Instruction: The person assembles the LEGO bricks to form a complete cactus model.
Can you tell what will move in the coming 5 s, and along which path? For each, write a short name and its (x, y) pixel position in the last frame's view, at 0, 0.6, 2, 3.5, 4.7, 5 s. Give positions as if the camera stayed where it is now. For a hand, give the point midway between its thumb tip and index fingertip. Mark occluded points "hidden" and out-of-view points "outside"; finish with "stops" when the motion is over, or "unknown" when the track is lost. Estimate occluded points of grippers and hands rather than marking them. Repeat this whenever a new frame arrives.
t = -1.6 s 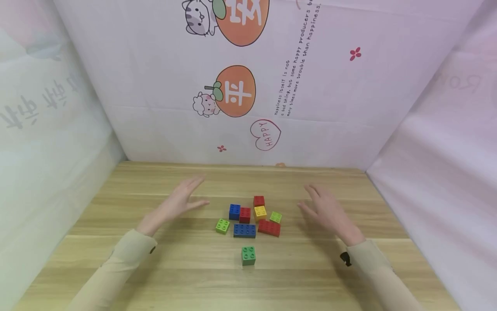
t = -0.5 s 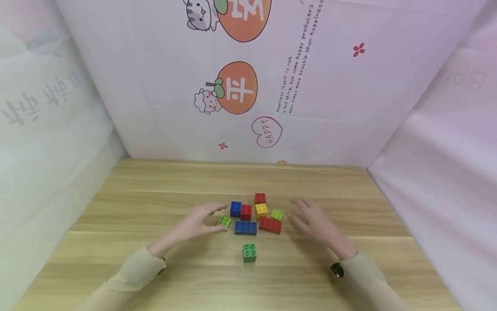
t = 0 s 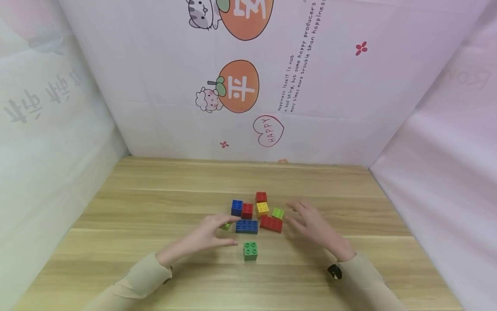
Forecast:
left hand: (243, 231) (249, 240) (254, 251) (250, 251) stops
right hand: (291, 211) (287, 218) (284, 225) (282, 228) (281, 228) (279, 230)

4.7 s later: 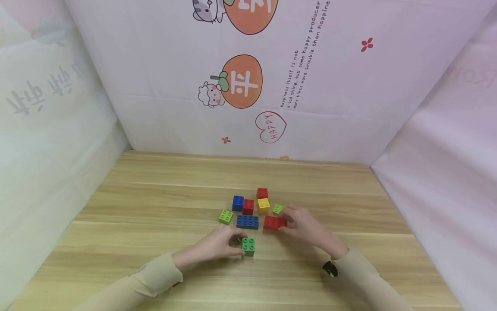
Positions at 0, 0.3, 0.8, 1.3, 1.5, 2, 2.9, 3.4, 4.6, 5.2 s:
long red LEGO brick: (275, 223) (273, 224) (270, 227) (268, 230) (267, 231) (264, 234) (259, 239) (257, 241) stops
right hand: (282, 225) (280, 227) (278, 229) (276, 232) (275, 234) (271, 237) (266, 242) (265, 243) (262, 243) (260, 243)

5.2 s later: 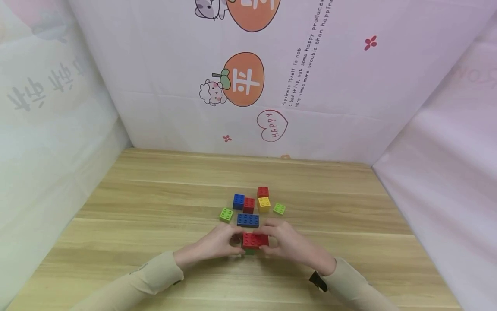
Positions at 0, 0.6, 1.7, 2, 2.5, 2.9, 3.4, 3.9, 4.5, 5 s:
left hand: (252, 246) (252, 245) (250, 247) (251, 247) (250, 247) (250, 247) (251, 247) (247, 240) (236, 218) (230, 212)

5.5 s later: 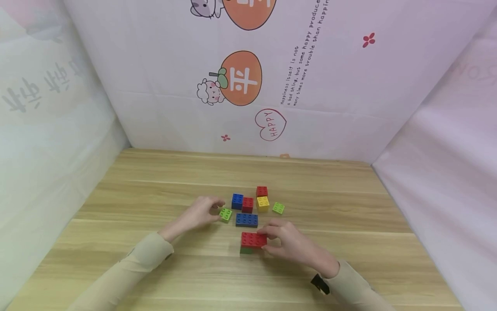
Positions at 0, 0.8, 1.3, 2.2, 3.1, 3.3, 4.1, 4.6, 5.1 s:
lime green square LEGO brick: (225, 214) (225, 215) (225, 215) (225, 216) (231, 216) (233, 218) (243, 229) (245, 232) (246, 234)
left hand: (228, 213) (228, 215) (228, 216) (229, 216) (234, 217) (236, 219) (246, 230) (247, 233) (249, 234)

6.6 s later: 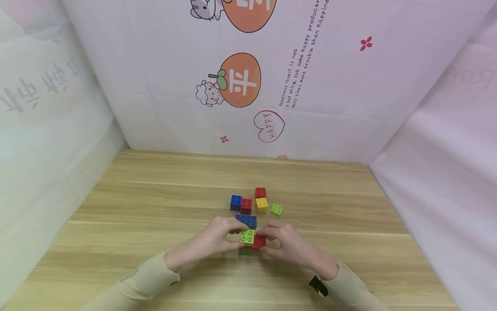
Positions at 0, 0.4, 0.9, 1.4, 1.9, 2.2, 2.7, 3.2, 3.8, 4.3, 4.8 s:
left hand: (251, 238) (252, 239) (251, 240) (252, 240) (251, 241) (251, 241) (251, 241) (248, 237) (239, 222) (242, 221) (245, 221)

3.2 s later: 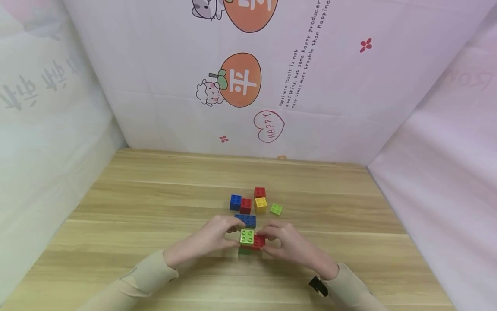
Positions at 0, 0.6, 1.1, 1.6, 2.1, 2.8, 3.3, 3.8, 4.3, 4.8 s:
long blue LEGO brick: (245, 221) (245, 221) (245, 221) (245, 221) (240, 222) (239, 221) (236, 218) stops
left hand: (248, 237) (239, 221) (241, 221) (244, 221) (239, 222) (243, 221) (238, 219) stops

